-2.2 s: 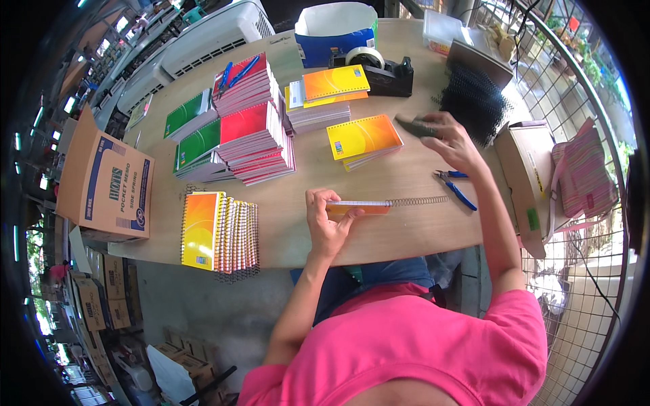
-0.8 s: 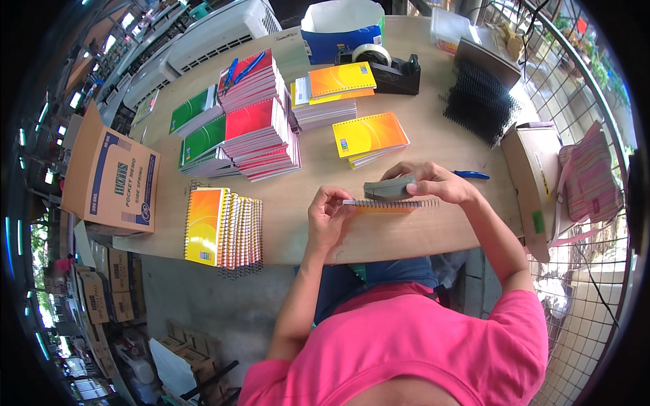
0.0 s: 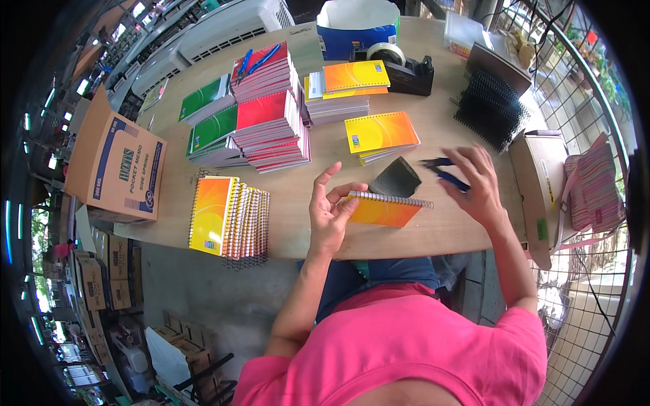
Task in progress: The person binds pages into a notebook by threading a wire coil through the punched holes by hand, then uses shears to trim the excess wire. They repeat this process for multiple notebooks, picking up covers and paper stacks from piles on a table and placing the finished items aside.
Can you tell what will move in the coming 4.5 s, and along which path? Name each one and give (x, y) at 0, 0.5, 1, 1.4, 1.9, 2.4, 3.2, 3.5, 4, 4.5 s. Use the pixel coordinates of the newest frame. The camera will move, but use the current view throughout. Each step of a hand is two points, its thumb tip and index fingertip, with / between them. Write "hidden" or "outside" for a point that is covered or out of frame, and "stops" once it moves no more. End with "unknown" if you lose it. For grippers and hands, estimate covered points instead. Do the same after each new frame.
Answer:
yellow-orange pocket notebook: (384, 210) (385, 215) (388, 222) (386, 225) (276, 237) (211, 233) (210, 212) stops
yellow-orange pocket notebook: (381, 132) (381, 132) (381, 132) (381, 132) (381, 132) (381, 132) (367, 134) (344, 186) (365, 201) (369, 204)
blue-handled wire cutters: (444, 171) (404, 165) (410, 171) (412, 179) (426, 168) (449, 176) (465, 173) stops
black wire coil: (391, 199) (390, 199) (396, 207) (398, 210) (281, 227) (224, 219) stops
black wire coil: hidden hidden hidden hidden hidden hidden (473, 119) (472, 128) (411, 194) (413, 199)
left hand: (361, 199)/(335, 164) (360, 198)/(330, 163) (368, 199)/(335, 163) (367, 200)/(335, 163) (234, 204)/(242, 190) (222, 180)/(234, 161) (334, 129)/(324, 127) (320, 188)/(313, 174) (345, 197)/(340, 195) (344, 200)/(343, 195)
right hand: (443, 180)/(446, 153) (399, 182)/(382, 173) (414, 183)/(393, 172) (406, 184)/(389, 176) (442, 165)/(441, 145) (445, 194)/(446, 171) (470, 117)/(474, 113) (482, 125)/(467, 105) (407, 193)/(400, 185) (400, 209)/(401, 193)

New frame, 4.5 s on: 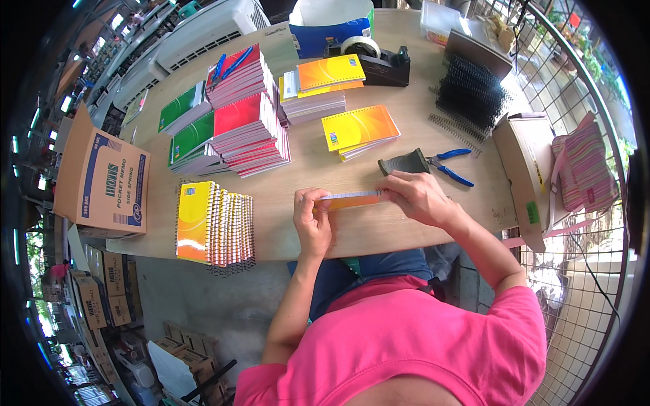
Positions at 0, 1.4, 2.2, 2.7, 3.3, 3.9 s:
yellow-orange pocket notebook: (352, 200) (366, 203) (374, 206) (364, 209) (362, 213) (284, 194)
dark gray curved rubber pad: (404, 164) (388, 187) (373, 186) (416, 211) stops
blue-handled wire cutters: (448, 163) (448, 163) (448, 163) (442, 164) (357, 159) (428, 140)
black wire coil: (396, 192) (406, 211) (386, 206) (372, 198) (372, 199) (312, 147)
left hand: (327, 198)/(326, 194) (382, 207)/(349, 192) (352, 198)/(339, 186) (340, 203)/(317, 178) (340, 200)/(316, 170) (251, 218)/(231, 198)
right hand: (384, 202)/(383, 187) (394, 186)/(395, 184) (379, 185)/(378, 181) (442, 176)/(445, 145) (374, 176)/(343, 171) (422, 146)/(416, 128)

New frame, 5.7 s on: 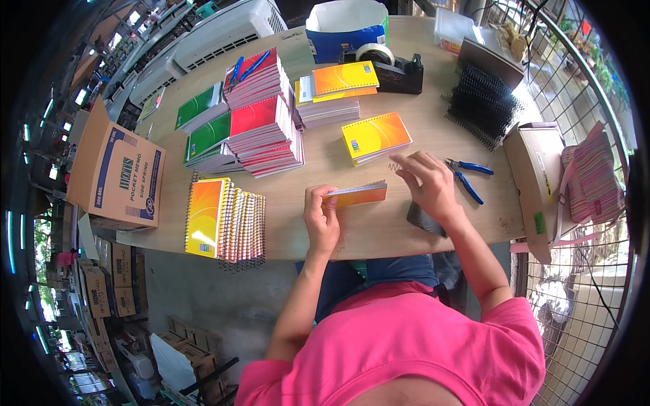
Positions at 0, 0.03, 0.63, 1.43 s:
black wire coil: (406, 171) (406, 172) (406, 185) (412, 188)
right hand: (404, 173)/(398, 161) (405, 173)/(398, 161) (397, 192)/(393, 182) (389, 194)/(387, 184)

